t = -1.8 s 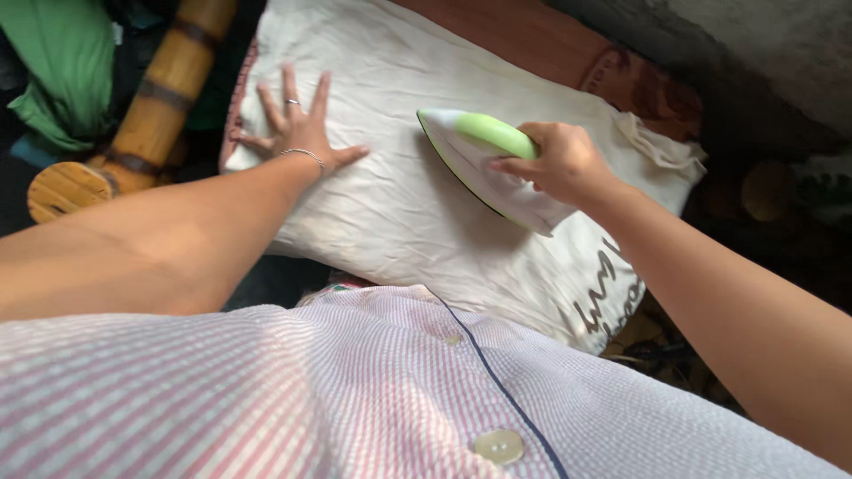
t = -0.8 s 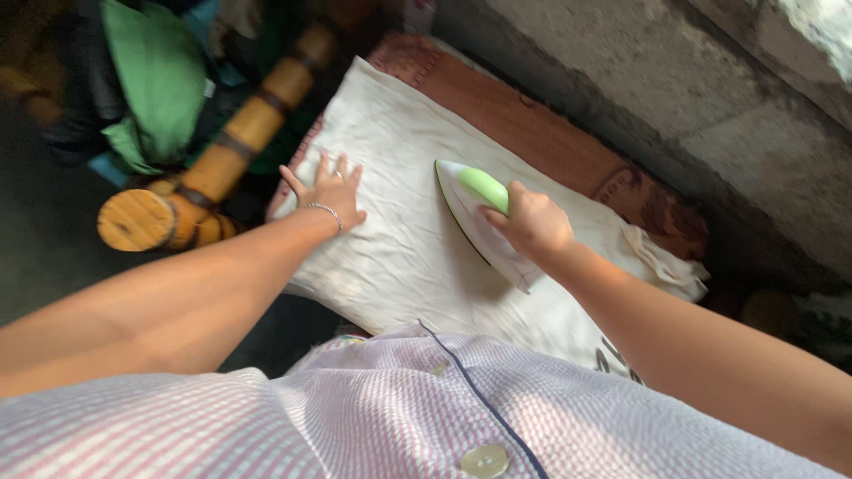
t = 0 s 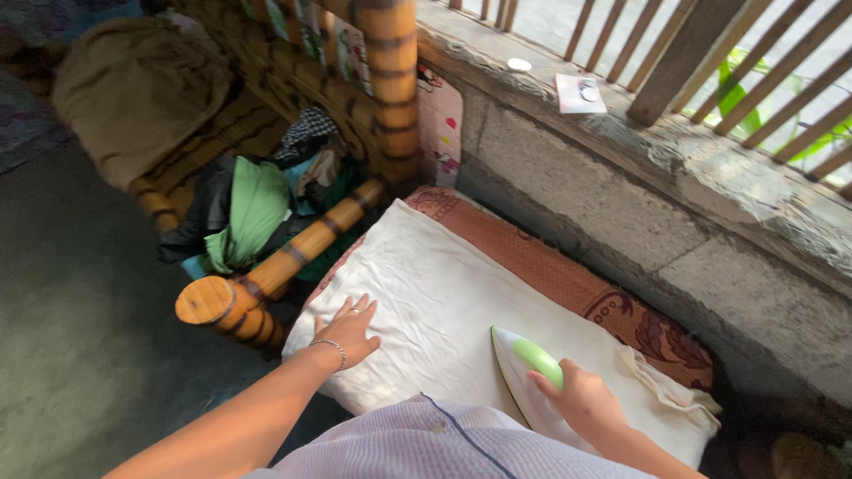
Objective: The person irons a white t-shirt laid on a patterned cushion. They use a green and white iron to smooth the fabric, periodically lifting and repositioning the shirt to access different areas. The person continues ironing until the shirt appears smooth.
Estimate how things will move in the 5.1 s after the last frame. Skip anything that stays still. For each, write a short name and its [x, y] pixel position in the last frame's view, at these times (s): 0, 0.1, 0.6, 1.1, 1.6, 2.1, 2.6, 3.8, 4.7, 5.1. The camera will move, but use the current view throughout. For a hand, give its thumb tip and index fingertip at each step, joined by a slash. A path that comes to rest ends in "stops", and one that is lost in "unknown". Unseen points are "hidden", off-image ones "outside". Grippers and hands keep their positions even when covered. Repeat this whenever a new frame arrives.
green and white iron: [532, 379] [528, 368] [509, 339] [542, 395] [529, 396] [559, 417] [555, 432] [582, 400] [635, 470] [646, 469]
left hand: [376, 343]/[373, 303] [380, 342]/[377, 300] [354, 374]/[349, 329] [383, 354]/[387, 315] [397, 348]/[435, 329] [395, 345]/[429, 332] [399, 343]/[425, 331] [400, 339]/[426, 329] [401, 336]/[425, 326] [403, 332]/[426, 325]
right hand: [531, 374]/[562, 380] [521, 354]/[550, 361] [506, 327]/[522, 326] [538, 387]/[561, 382] [530, 394]/[552, 389] [560, 406]/[586, 415] [555, 423]/[581, 439] [590, 383]/[613, 404] [644, 458]/outside [657, 455]/[687, 473]

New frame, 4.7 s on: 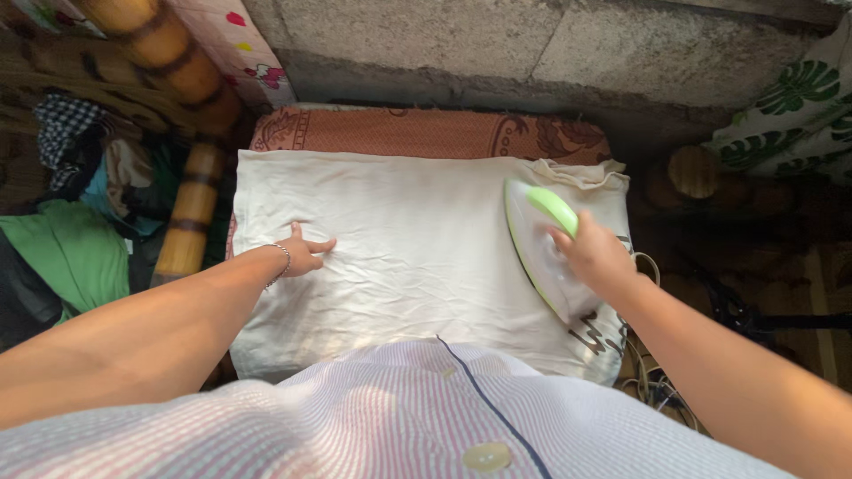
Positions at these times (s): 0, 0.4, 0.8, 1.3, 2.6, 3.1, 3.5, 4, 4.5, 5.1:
green and white iron: [549, 247] [556, 241] [561, 252] [448, 265] [448, 281] [365, 263] [408, 278] [330, 260] [428, 276] [499, 286]
left hand: [315, 264]/[334, 241] [315, 260]/[334, 239] [312, 258]/[330, 236] [318, 268]/[338, 239] [332, 308]/[300, 230] [310, 322]/[267, 249] stops
right hand: [551, 235]/[577, 237] [559, 226]/[585, 225] [561, 240]/[583, 237] [448, 267]/[467, 245] [455, 290]/[469, 268] [367, 267]/[390, 245] [408, 284]/[431, 266] [329, 262]/[353, 243] [431, 283]/[459, 277] [498, 286]/[525, 277]

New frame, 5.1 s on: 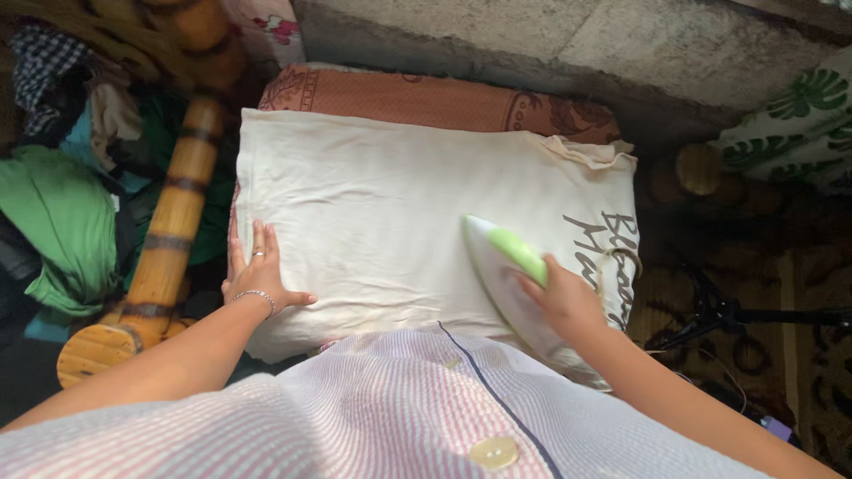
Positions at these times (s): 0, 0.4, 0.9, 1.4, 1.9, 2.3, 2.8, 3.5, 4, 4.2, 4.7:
green and white iron: [515, 279] [551, 296] [564, 287] [570, 275] [569, 283] [681, 336] [814, 279] [338, 260] [348, 270] [343, 264] [348, 261]
white t-shirt with lettering: [433, 233] [433, 233] [433, 233] [433, 233] [433, 233] [433, 233] [433, 233] [459, 209] [450, 210] [444, 206] [439, 198]
left hand: [317, 304]/[270, 223] [319, 306]/[272, 223] [319, 306]/[271, 224] [318, 306]/[271, 226] [315, 307]/[270, 229] [279, 289]/[226, 239] [342, 329]/[287, 291] [274, 268]/[264, 263] [282, 254]/[268, 254] [299, 249]/[278, 246] [271, 255]/[269, 259]
right hand: [516, 280]/[541, 272] [560, 299]/[581, 313] [573, 274]/[595, 291] [580, 261]/[601, 279] [572, 275]/[580, 288] [702, 334]/[709, 340] [805, 248]/[813, 246] [334, 263]/[355, 255] [342, 269]/[379, 269] stops

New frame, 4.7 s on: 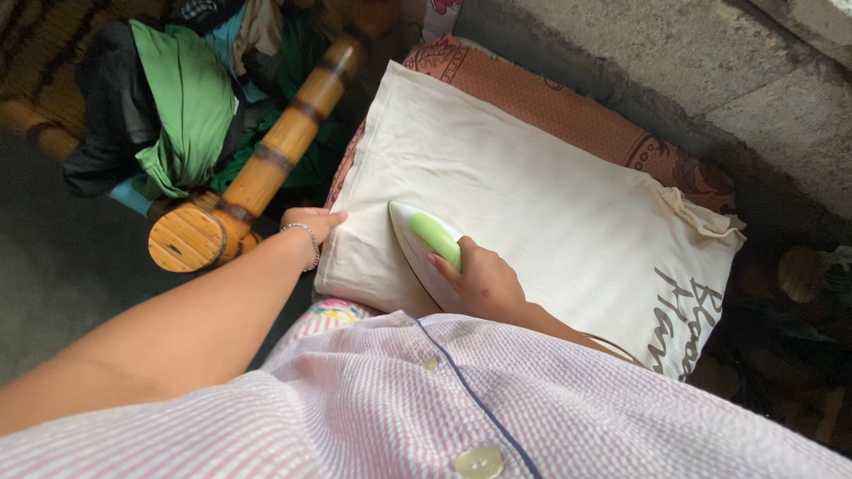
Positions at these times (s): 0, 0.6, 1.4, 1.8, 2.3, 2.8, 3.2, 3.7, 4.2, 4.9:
green and white iron: [433, 253] [408, 231] [398, 251] [388, 250] [491, 302] [415, 206] [422, 223] [392, 171] [430, 221] [415, 186]
white t-shirt with lettering: [522, 220] [532, 230] [529, 241] [530, 247] [526, 252] [519, 237] stops
left hand: [346, 216]/[340, 219] [347, 224]/[342, 226] [341, 231]/[334, 231] [342, 235]/[335, 235] [340, 234]/[334, 233] [356, 249]/[355, 235] [358, 251]/[353, 234] [351, 254]/[348, 222] [353, 249]/[346, 218] [348, 249]/[341, 213]
right hand: [430, 259]/[461, 268] [404, 232]/[439, 238] [398, 260]/[431, 260] [385, 258]/[419, 261] [489, 316]/[515, 319] [410, 202]/[443, 213] [420, 228]/[451, 239] [388, 167]/[420, 181] [425, 226]/[455, 241] [408, 181]/[440, 194]

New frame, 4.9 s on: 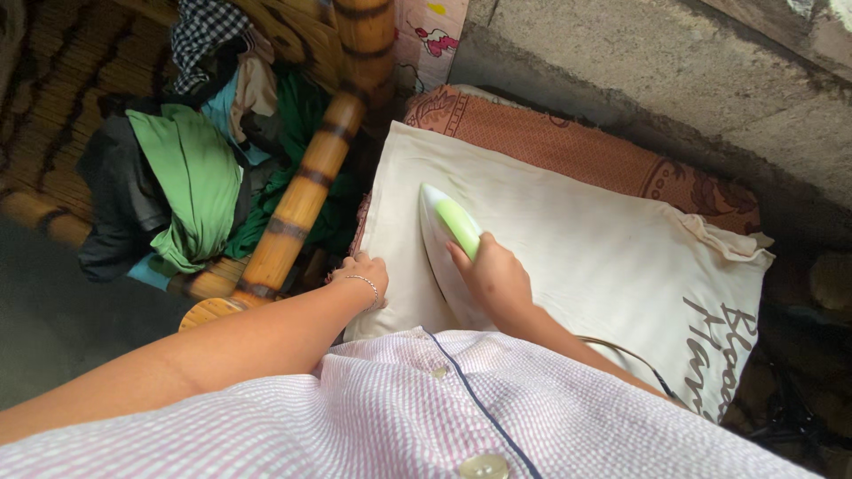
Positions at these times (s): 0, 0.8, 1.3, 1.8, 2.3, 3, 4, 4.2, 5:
green and white iron: [453, 246] [486, 261] [490, 195] [497, 228] [456, 193] [524, 198] [552, 269] [562, 301] [576, 324]
right hand: [447, 244]/[477, 250] [484, 264]/[510, 278] [482, 177]/[507, 192] [493, 223]/[518, 226] [453, 186]/[481, 185] [521, 177]/[542, 197] [553, 253]/[571, 279] [565, 289]/[585, 317] [575, 320]/[595, 339]

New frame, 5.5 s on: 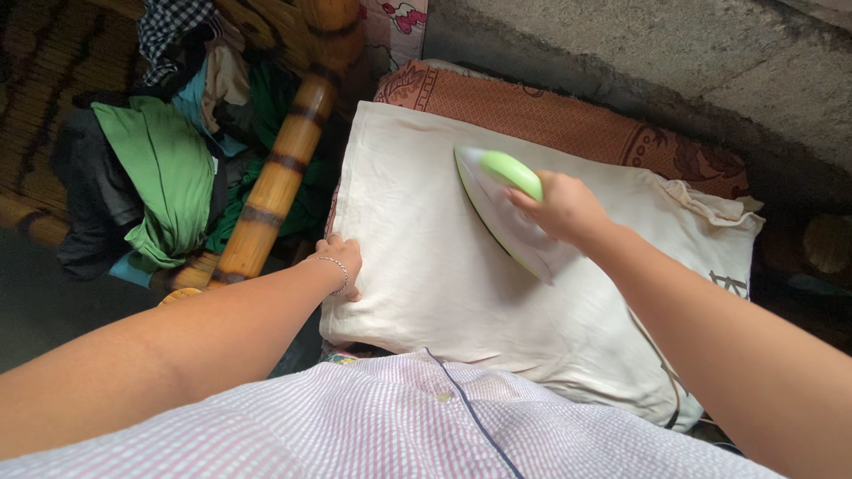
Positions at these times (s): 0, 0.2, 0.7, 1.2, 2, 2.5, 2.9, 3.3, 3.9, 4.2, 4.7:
green and white iron: [511, 206] [545, 247] [411, 153] [502, 258] [493, 284] [389, 267] [479, 312] [428, 318] [613, 366] [679, 382] [626, 365]
white t-shirt with lettering: [532, 259] [532, 259] [532, 259] [532, 259] [532, 259] [533, 237] [537, 256] [538, 269] [543, 271] [567, 269] [567, 269]
left hand: [359, 301]/[347, 255] [359, 299]/[349, 253] [362, 300]/[351, 251] [363, 296]/[351, 248] [358, 289]/[352, 261] [355, 304]/[341, 310] [351, 312]/[335, 312] [352, 322]/[332, 319] [337, 312]/[319, 313] [364, 299]/[344, 261] [466, 334]/[431, 252]
right hand: [508, 196]/[531, 207] [539, 237]/[560, 241] [396, 144]/[430, 148] [495, 259]/[518, 253] [488, 285]/[514, 281] [379, 278]/[413, 264] [475, 329]/[505, 318] [424, 331]/[453, 319] [610, 367]/[632, 366] [678, 381]/[694, 391] [627, 370]/[643, 361]

